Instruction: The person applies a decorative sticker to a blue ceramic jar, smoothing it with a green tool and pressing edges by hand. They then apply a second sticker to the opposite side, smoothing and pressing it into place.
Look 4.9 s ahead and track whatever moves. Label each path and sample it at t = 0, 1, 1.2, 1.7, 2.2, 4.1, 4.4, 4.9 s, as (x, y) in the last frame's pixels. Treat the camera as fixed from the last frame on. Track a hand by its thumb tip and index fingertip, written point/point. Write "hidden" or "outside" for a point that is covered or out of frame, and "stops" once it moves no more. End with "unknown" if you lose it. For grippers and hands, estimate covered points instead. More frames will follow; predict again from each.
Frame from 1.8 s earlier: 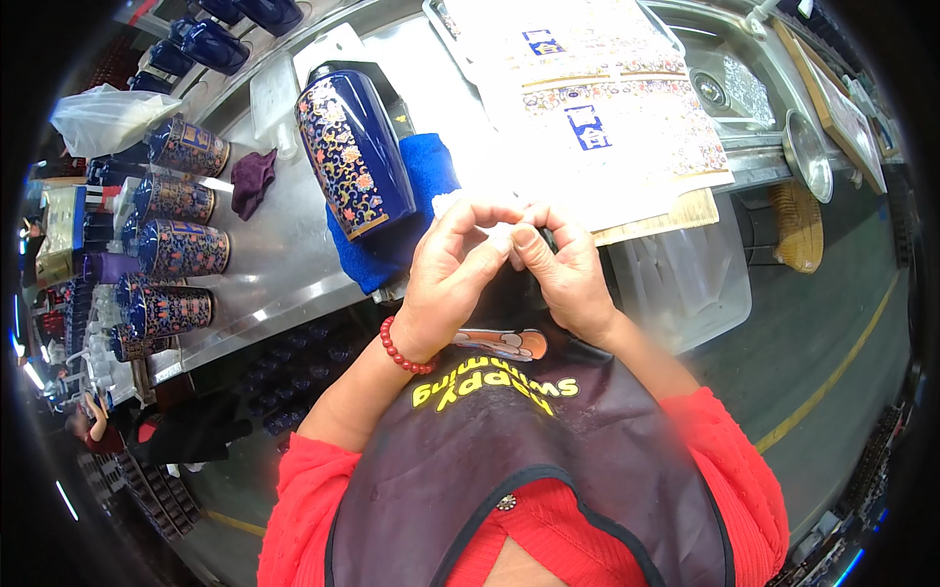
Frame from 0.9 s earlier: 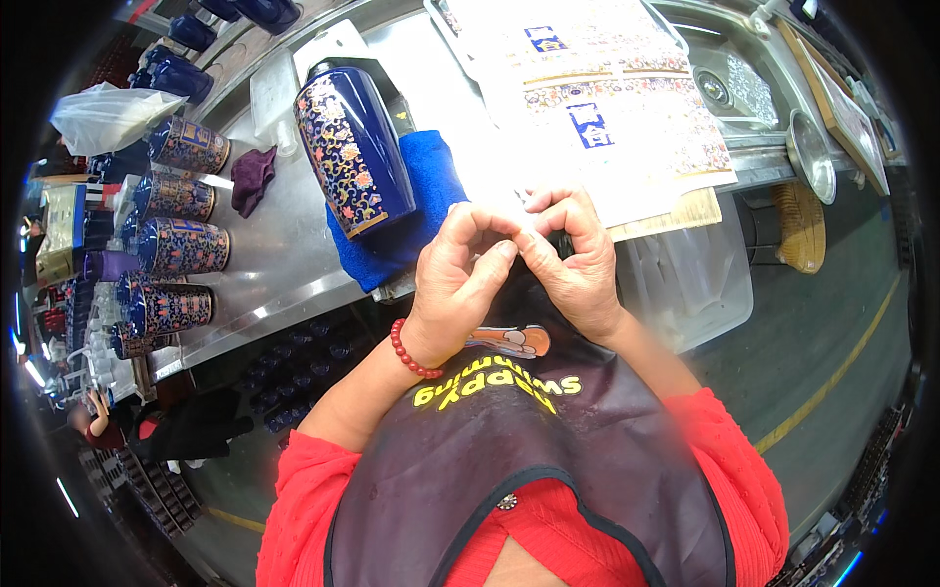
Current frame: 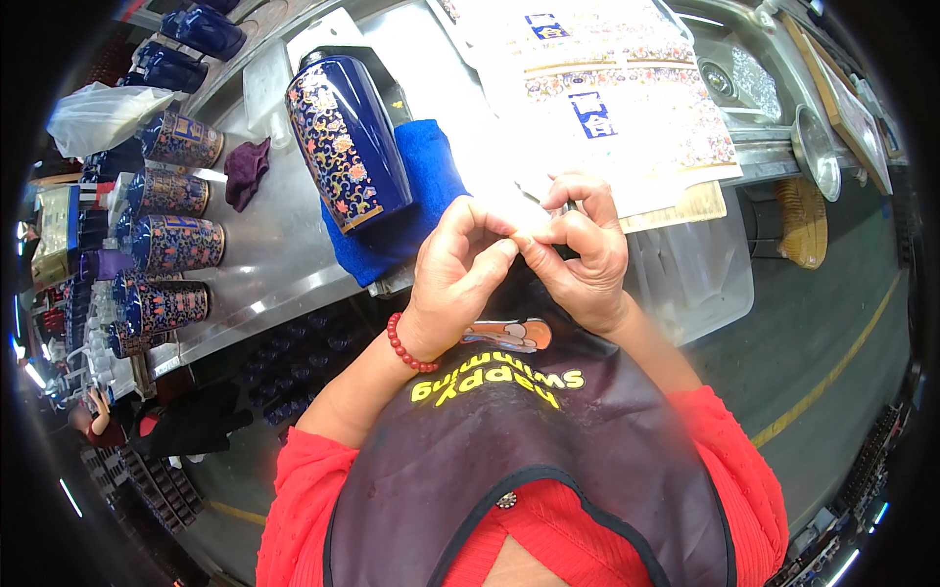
green flat scraper: (562, 235) (558, 241) (559, 243) (535, 261) (531, 257) (546, 256) (540, 246) (509, 172)
left hand: (512, 245)/(511, 227) (501, 242)/(501, 235) (499, 237)/(502, 234) (486, 227)/(499, 223) (487, 232)/(499, 227) (485, 214)/(500, 222) (493, 253)/(503, 263) (386, 238)/(334, 193)
right hand: (517, 239)/(524, 233) (518, 246)/(528, 244) (516, 245)/(526, 241) (531, 208)/(515, 223) (540, 198)/(505, 201) (535, 220)/(519, 218) (538, 221)/(526, 200) (500, 151)/(497, 131)

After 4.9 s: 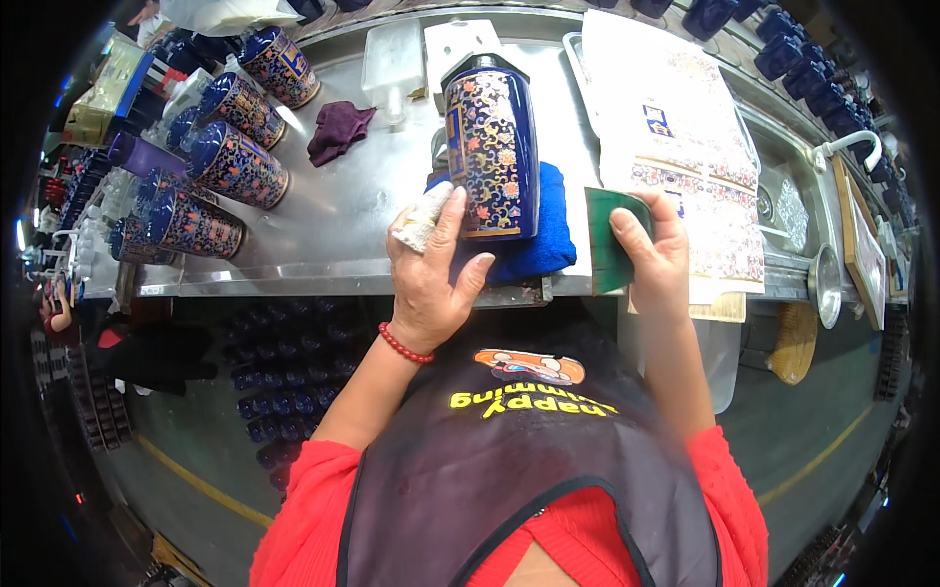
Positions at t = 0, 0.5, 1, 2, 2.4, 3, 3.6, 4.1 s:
green flat scraper: (615, 239) (570, 174) (581, 168) (553, 181) (558, 175) (550, 92) (551, 99) (510, 139)
left hand: (484, 254)/(463, 193) (511, 246)/(483, 157) (528, 260)/(498, 156) (513, 261)/(492, 153) (508, 127)/(507, 67) (486, 254)/(444, 164) (497, 250)/(446, 155) (511, 263)/(446, 151)
right hand: (616, 220)/(616, 202) (571, 151)/(572, 137) (579, 144)/(581, 130) (549, 155)/(552, 147) (557, 161)/(559, 145) (527, 120)/(515, 92) (535, 125)/(523, 98) (517, 152)/(498, 124)

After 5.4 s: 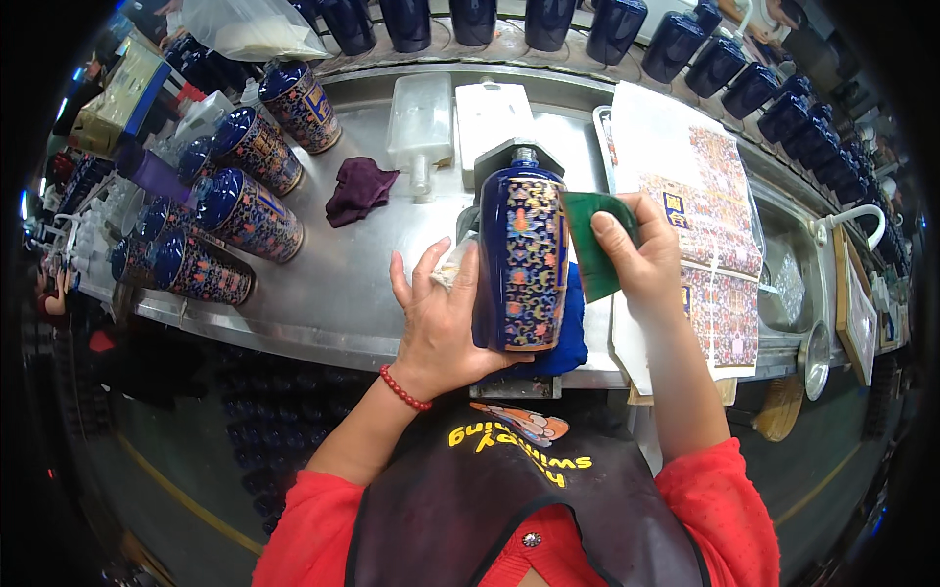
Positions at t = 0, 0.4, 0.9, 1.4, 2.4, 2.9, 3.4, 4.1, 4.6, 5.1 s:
blue ceramic jar with floral pattern: (523, 255) (521, 254) (524, 250) (524, 254) (525, 249) (529, 255) (506, 261) (451, 266) (460, 275) (472, 282)
green flat scraper: (598, 242) (582, 261) (552, 328) (601, 311) (594, 288) (592, 285) hidden hidden (735, 150) hidden
left hand: (527, 355)/(472, 244) (539, 351)/(473, 244) (525, 356)/(474, 244) (510, 267)/(492, 179) (548, 265)/(506, 178) (517, 252)/(490, 187) (440, 257)/(440, 222) (403, 280)/(423, 268) (413, 293)/(430, 275) (434, 296)/(440, 276)
right hand: (592, 224)/(591, 218) (574, 236)/(578, 217) (551, 308)/(561, 277) (601, 291)/(609, 269) (592, 265)/(599, 245) (594, 264)/(597, 242) (750, 209)/(745, 191) (750, 260)/(750, 260) (732, 150)/(735, 140) (716, 142)/(730, 146)

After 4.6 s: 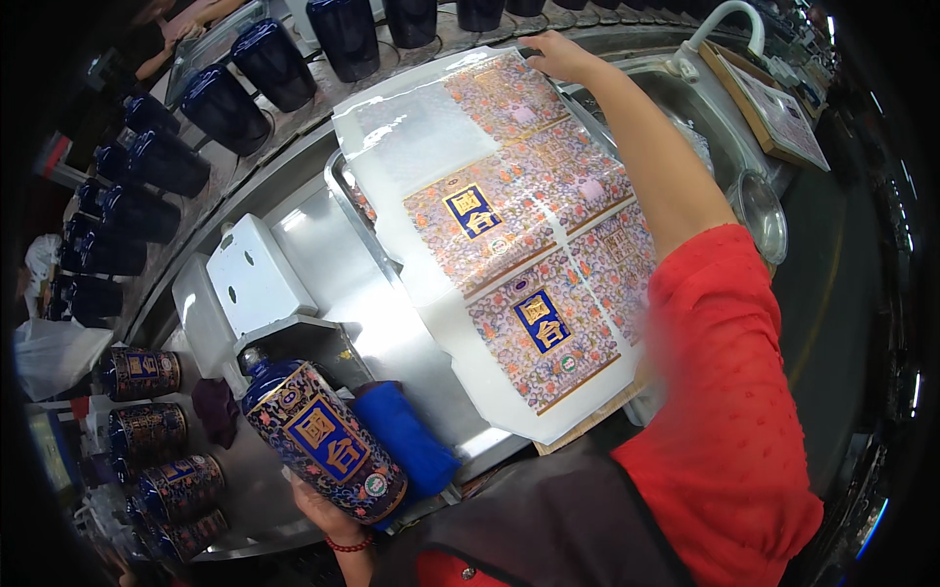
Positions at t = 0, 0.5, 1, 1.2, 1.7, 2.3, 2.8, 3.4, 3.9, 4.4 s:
blue ceramic jar with floral pattern: (322, 437) (330, 442) (329, 435) (326, 435) (326, 430) (336, 420) (328, 427) (321, 440) stops
green flat scraper: (529, 53) hidden hidden hidden hidden hidden (483, 277) outside (407, 467) (408, 392)
floral decal sticker: (504, 97) (504, 98) (508, 79) (528, 38) (612, 114) (634, 106) outside outside (306, 490) (310, 485)
left hand: (297, 486)/(308, 442) (309, 481)/(313, 441) (308, 473)/(312, 437) (310, 471)/(313, 434) (310, 475)/(312, 436) (399, 475)/(307, 447) (393, 474)/(301, 449) outside/(323, 535) (282, 412)/(290, 403) (283, 399)/(286, 389)
right hand: (524, 56)/(523, 42) (502, 61)/(522, 53) (523, 36)/(533, 33) (569, 7)/(580, 7) (629, 128)/(640, 128) (636, 47)/(644, 45) (386, 307)/(421, 279) outside (302, 367)/(324, 346) (338, 367)/(351, 353)

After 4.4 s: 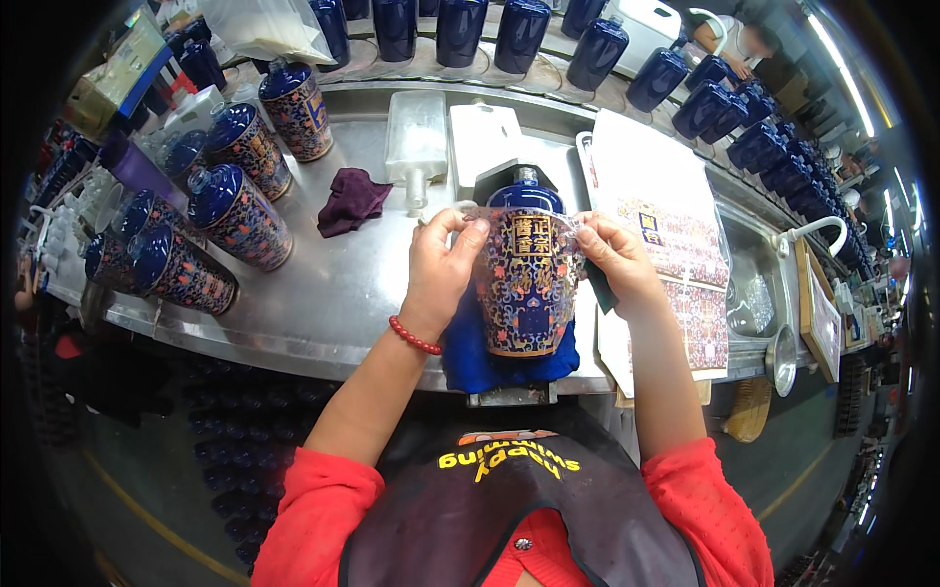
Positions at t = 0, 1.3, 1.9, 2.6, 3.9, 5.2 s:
green flat scraper: (599, 283) (600, 246) (596, 281) (598, 307) (621, 318) (604, 293)
floral decal sticker: (524, 279) (522, 274) (530, 274) (531, 270) (564, 272) (537, 242)
left hand: (485, 226)/(483, 224) (493, 194)/(479, 203) (522, 289)/(502, 215) (514, 349)/(477, 238) (552, 285)/(520, 208) (475, 282)/(450, 233)
right hand: (578, 232)/(570, 237) (577, 189)/(559, 199) (584, 225)/(569, 228) (586, 256)/(581, 266) (614, 286)/(612, 287) (614, 216)/(607, 211)

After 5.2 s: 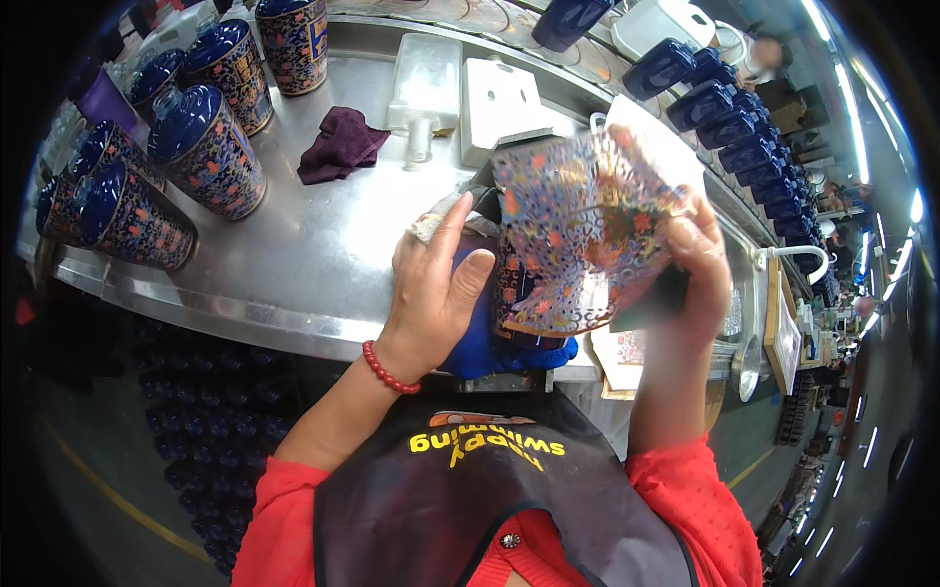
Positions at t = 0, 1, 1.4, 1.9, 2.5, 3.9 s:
green flat scraper: (649, 301) (641, 347) (637, 361) (634, 366) (628, 373) (640, 379)
floral decal sticker: (585, 232) (587, 253) (579, 255) (582, 267) (571, 266) (594, 271)
left hand: (494, 261)/(465, 197) (517, 322)/(533, 271) (510, 361)/(529, 316) (555, 326)/(557, 306) (513, 339)/(513, 339) (565, 331)/(568, 297)
right hand: (675, 225)/(668, 218) (629, 301)/(620, 285) (638, 306)/(628, 299) (667, 299)/(602, 272) (639, 323)/(619, 309) (684, 326)/(643, 303)

